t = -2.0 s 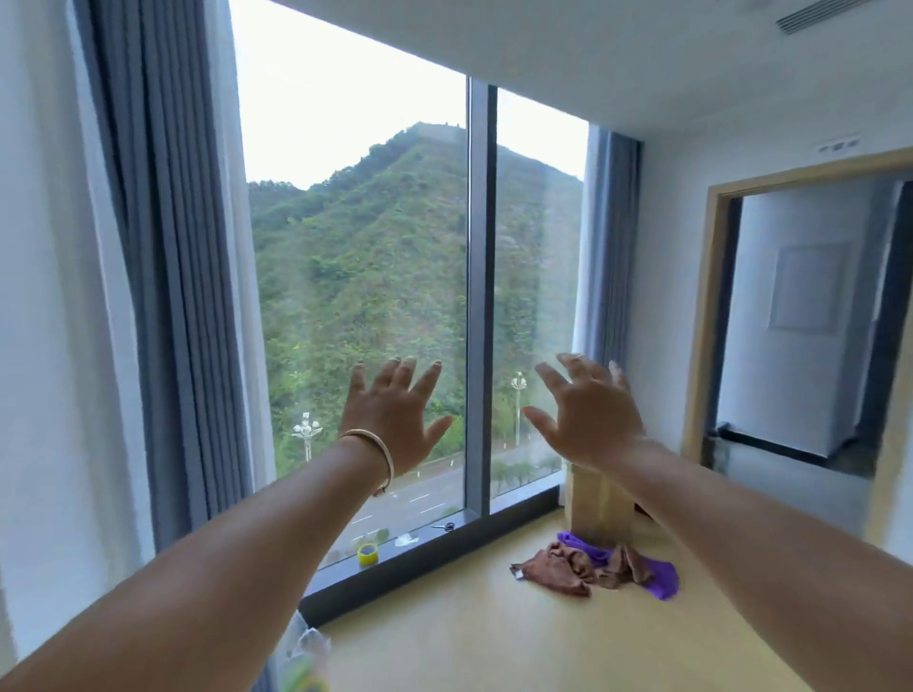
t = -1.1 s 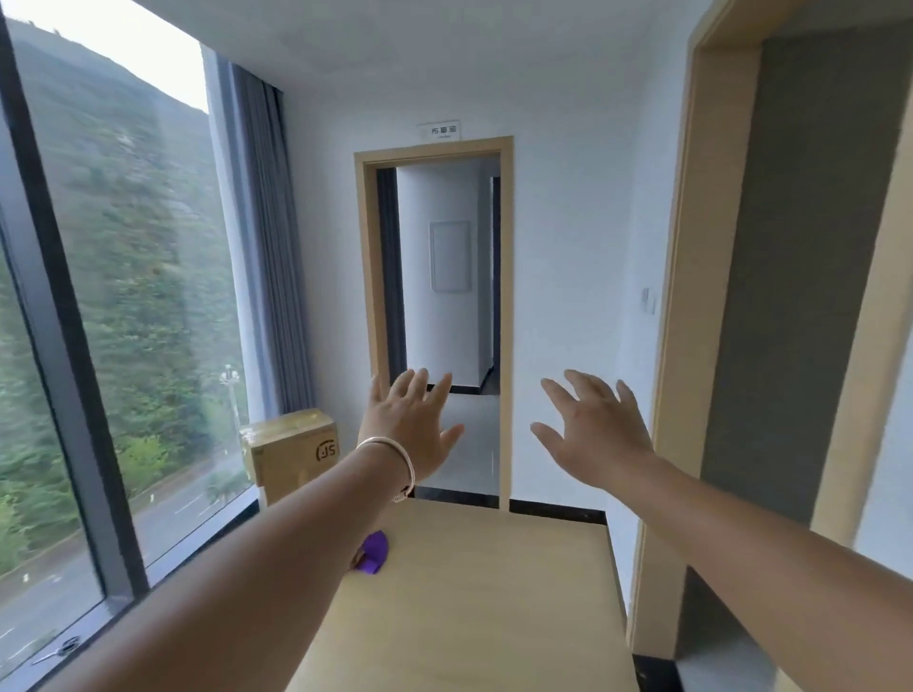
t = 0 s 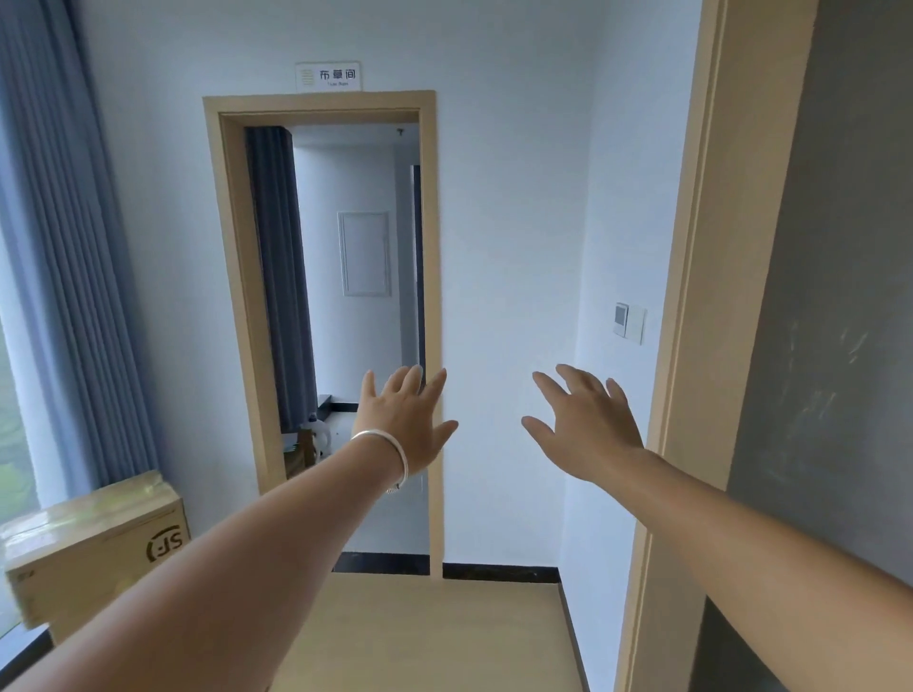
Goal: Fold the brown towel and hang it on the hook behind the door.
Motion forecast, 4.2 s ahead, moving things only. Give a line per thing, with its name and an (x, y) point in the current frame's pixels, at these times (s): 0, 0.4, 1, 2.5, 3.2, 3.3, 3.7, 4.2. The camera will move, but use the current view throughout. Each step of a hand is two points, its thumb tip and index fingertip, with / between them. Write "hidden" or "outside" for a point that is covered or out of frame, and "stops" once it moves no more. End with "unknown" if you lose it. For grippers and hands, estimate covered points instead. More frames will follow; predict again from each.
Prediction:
left hand: (455, 414)/(442, 360) (464, 372)/(454, 336) (442, 330)/(437, 307) (157, 444)/(127, 440) (202, 646)/(178, 664) (203, 672)/(180, 691) outside outside
right hand: (529, 412)/(539, 369) (515, 370)/(522, 340) (473, 330)/(481, 310) (214, 418)/(200, 409) (230, 603)/(218, 603) (227, 626)/(216, 626) outside outside

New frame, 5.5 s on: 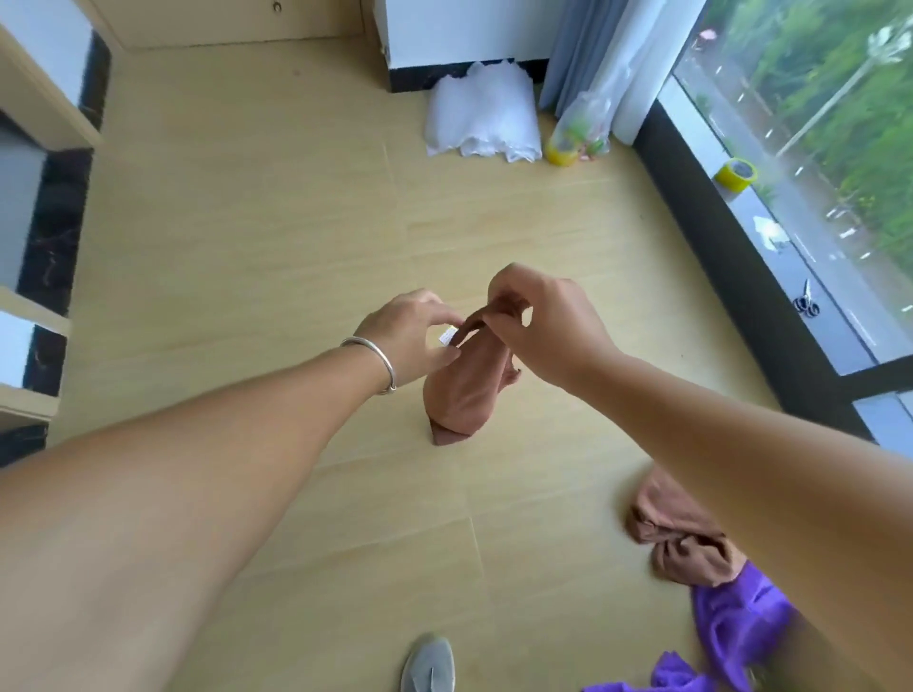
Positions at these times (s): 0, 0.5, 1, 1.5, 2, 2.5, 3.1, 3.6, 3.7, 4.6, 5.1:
brown towel: (468, 382) (401, 369) (476, 578) (557, 682) (512, 653) (454, 587) (354, 477) (425, 640) (439, 652) (434, 592) (435, 590)
left hand: (456, 346)/(468, 332) (356, 336)/(371, 333) (274, 535)/(276, 544) (530, 660)/(527, 599) (488, 640)/(485, 630) (303, 618)/(304, 626) (102, 421)/(122, 426) outside outside (343, 542)/(343, 546) (412, 587)/(396, 555)
right hand: (494, 313)/(493, 310) (433, 310)/(436, 303) (572, 505)/(570, 492) (552, 638)/(544, 637) (515, 609)/(508, 605) (515, 515)/(509, 511) (515, 345)/(513, 348) outside/(568, 688) outside (475, 491)/(471, 490) (450, 568)/(446, 536)

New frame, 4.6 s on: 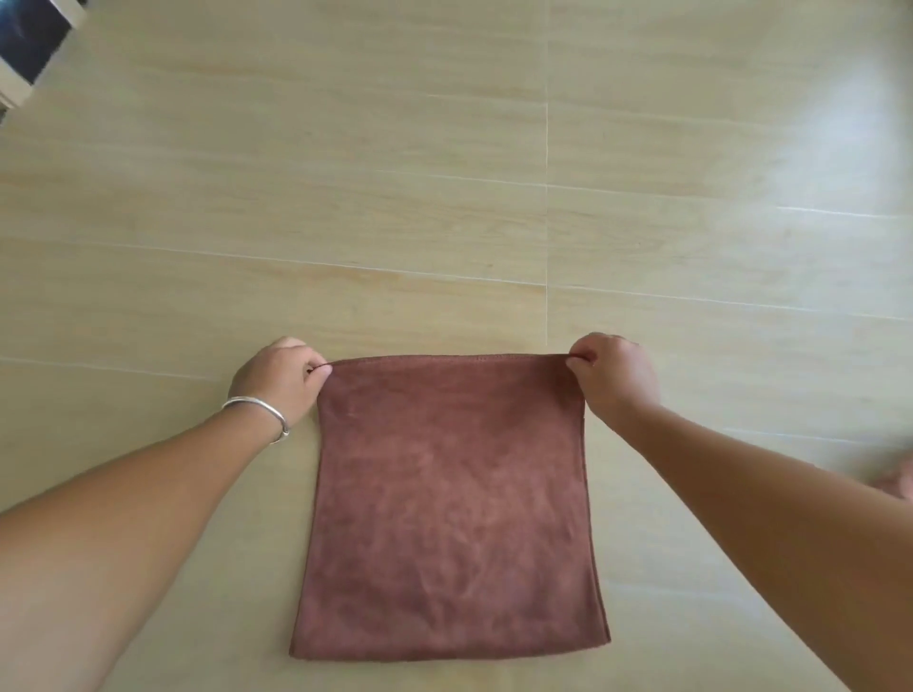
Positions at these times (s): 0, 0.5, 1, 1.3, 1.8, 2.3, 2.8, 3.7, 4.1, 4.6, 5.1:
brown towel: (452, 507) (453, 509) (453, 416) (450, 443) (456, 427) (540, 555) hidden hidden hidden hidden hidden
left hand: (322, 366)/(321, 374) (415, 488)/(404, 429) (408, 471)/(413, 423) (374, 589)/(382, 530) (328, 560)/(339, 535) outside unknown
right hand: (579, 359)/(568, 359) (490, 483)/(496, 432) (494, 487)/(486, 440) (519, 586)/(501, 526) (571, 564)/(559, 525) unknown

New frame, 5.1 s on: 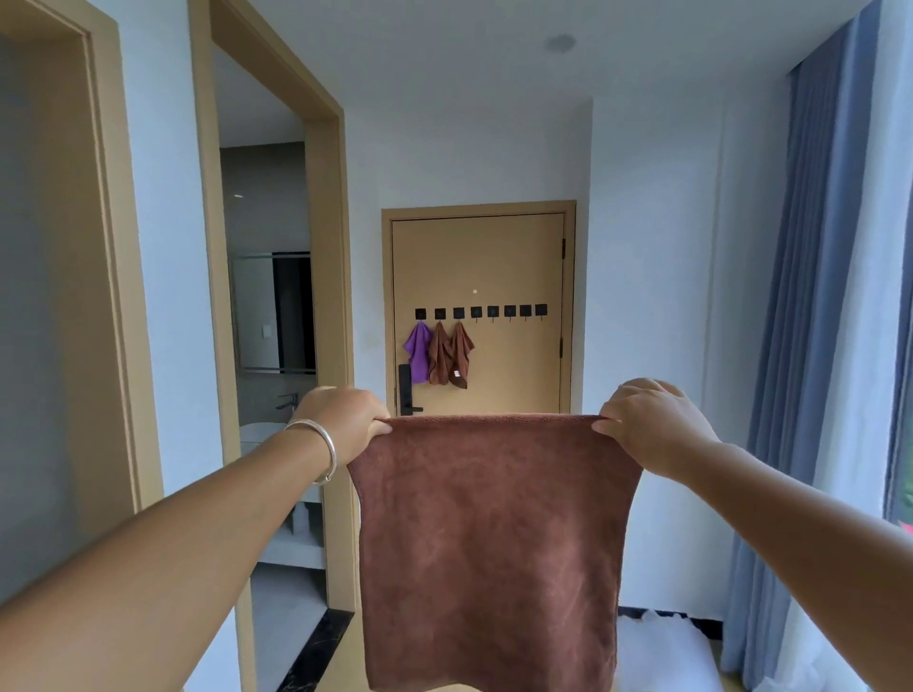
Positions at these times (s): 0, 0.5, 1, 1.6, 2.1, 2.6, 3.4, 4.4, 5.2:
brown towel: (492, 549) (456, 451) (440, 403) (464, 377) (467, 368) (468, 351) (477, 337) (476, 347) (475, 348)
left hand: (391, 410)/(373, 436) (394, 375)/(383, 391) (402, 355)/(394, 364) (429, 337)/(424, 345) (442, 338)/(438, 343) (447, 327)/(444, 332) (451, 322)/(460, 322) (474, 341)/(472, 337) (466, 346)/(467, 348)
right hand: (593, 414)/(605, 428) (525, 379)/(534, 390) (497, 357)/(505, 368) (502, 343)/(506, 350) (501, 342)/(504, 347) (498, 326)/(501, 330) (501, 319)/(494, 319) (482, 337)/(480, 329) (480, 343)/(480, 340)

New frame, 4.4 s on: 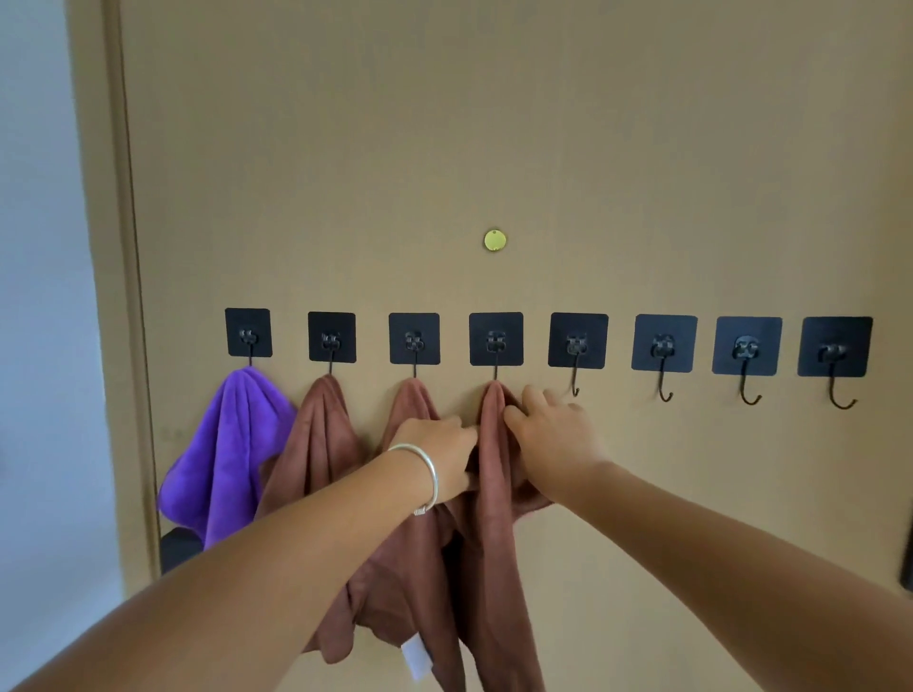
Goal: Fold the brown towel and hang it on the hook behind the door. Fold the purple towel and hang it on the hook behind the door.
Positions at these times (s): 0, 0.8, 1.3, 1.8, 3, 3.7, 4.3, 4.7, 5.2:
left hand: (479, 471)/(469, 445) (442, 499)/(446, 499) (580, 368)/(589, 355) (838, 470)/(861, 386) unknown
right hand: (519, 447)/(509, 408) (509, 481)/(507, 465) (654, 409)/(645, 410) outside unknown

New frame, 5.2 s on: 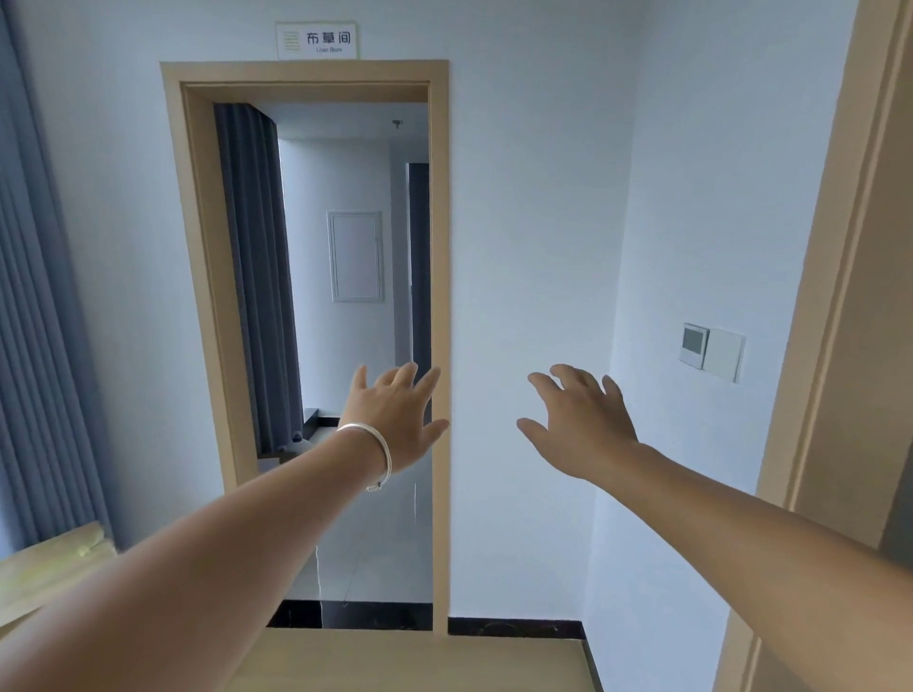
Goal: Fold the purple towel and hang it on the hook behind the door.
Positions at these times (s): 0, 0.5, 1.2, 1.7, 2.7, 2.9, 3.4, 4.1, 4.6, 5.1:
left hand: (448, 414)/(438, 361) (407, 351)/(401, 320) (211, 383)/(194, 360) (60, 499)/(19, 488) outside outside outside outside outside outside
right hand: (522, 413)/(533, 373) (450, 354)/(459, 330) (257, 373)/(255, 354) (122, 463)/(106, 450) outside outside outside outside outside outside

